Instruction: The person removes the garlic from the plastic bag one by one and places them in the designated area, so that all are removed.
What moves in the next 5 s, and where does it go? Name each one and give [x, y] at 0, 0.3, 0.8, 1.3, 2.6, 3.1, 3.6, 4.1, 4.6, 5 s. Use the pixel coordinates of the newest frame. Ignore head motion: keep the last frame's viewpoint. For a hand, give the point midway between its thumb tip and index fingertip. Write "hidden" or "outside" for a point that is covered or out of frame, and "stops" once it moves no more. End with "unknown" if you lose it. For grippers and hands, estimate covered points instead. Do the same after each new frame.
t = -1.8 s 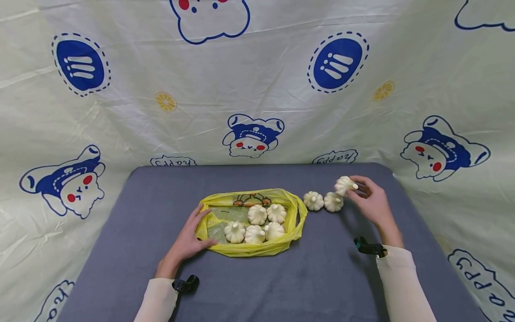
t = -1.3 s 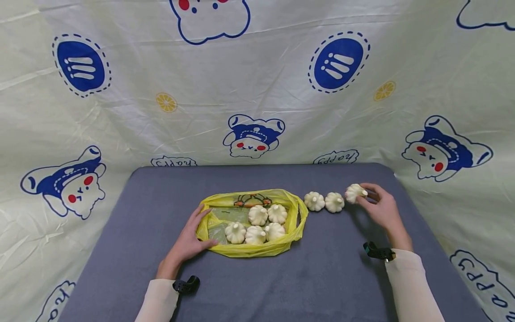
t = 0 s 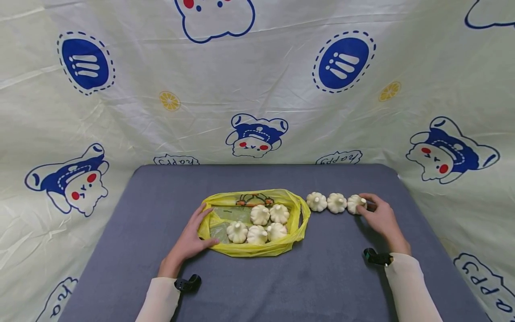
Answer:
right hand: [365, 199] [364, 198] [365, 197] [367, 194] [297, 209] [259, 206] [240, 212] [240, 221] [243, 228] [242, 226]

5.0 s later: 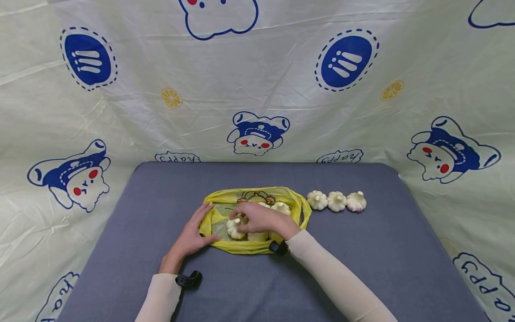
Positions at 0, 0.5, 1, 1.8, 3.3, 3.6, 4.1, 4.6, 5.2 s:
white garlic bulb: [237, 228] [236, 223] [243, 215] [262, 205] [338, 191] [353, 190] [371, 191] [377, 195] [378, 202]
right hand: [243, 223] [245, 218] [252, 211] [272, 201] [347, 188] [362, 187] [381, 188] [388, 191] [389, 197]

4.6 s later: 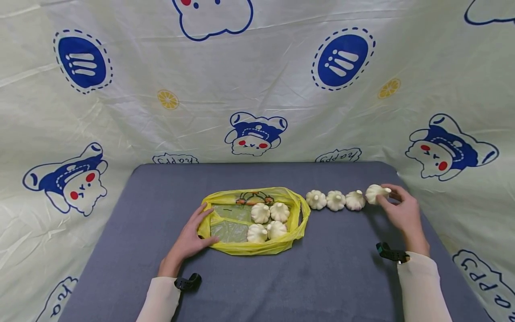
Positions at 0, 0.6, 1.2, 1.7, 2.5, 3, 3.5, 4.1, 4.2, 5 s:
right hand: [386, 190] [388, 195] [383, 196] [386, 193] [334, 188] [300, 187] [277, 191] [267, 201] [267, 202] [269, 209]

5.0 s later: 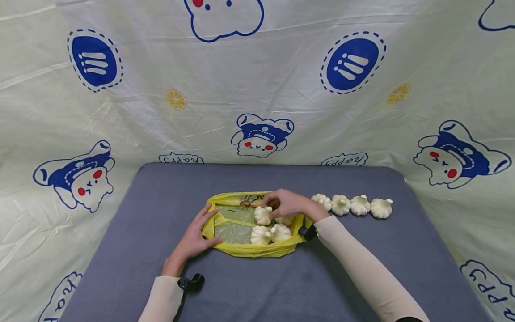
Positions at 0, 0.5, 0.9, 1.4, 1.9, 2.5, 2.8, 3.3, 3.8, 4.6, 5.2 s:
white garlic bulb: [263, 215] [262, 214] [263, 207] [272, 201] [301, 203] [321, 212] [325, 218] stops
right hand: [273, 211] [271, 209] [272, 203] [283, 198] [313, 201] [333, 210] [337, 215] stops

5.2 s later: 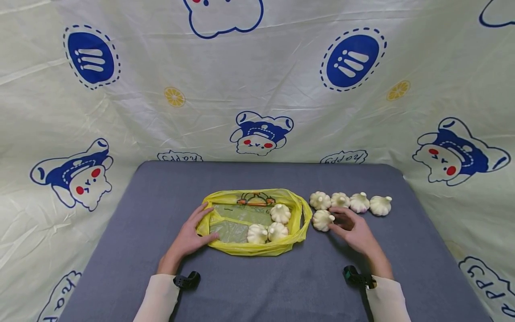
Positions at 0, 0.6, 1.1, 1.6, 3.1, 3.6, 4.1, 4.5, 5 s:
white garlic bulb: [257, 233] [257, 233] [257, 233] [257, 233] [257, 233] [256, 234] [255, 230] [257, 222] [268, 212]
right hand: [336, 215] [327, 204] [307, 202] [283, 213] [263, 231] [263, 231] [262, 225] [265, 218] [278, 210]

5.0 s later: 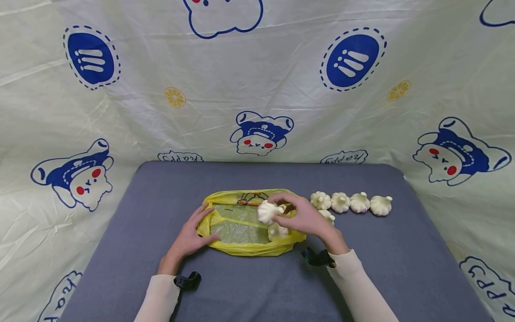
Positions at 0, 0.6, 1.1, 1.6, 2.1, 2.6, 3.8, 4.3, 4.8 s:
white garlic bulb: [268, 212] [299, 204] [329, 203] [344, 208] [347, 216] [345, 220] stops
right hand: [279, 210] [310, 202] [341, 201] [354, 206] [357, 213] [354, 216] [352, 216] [355, 212] [344, 199]

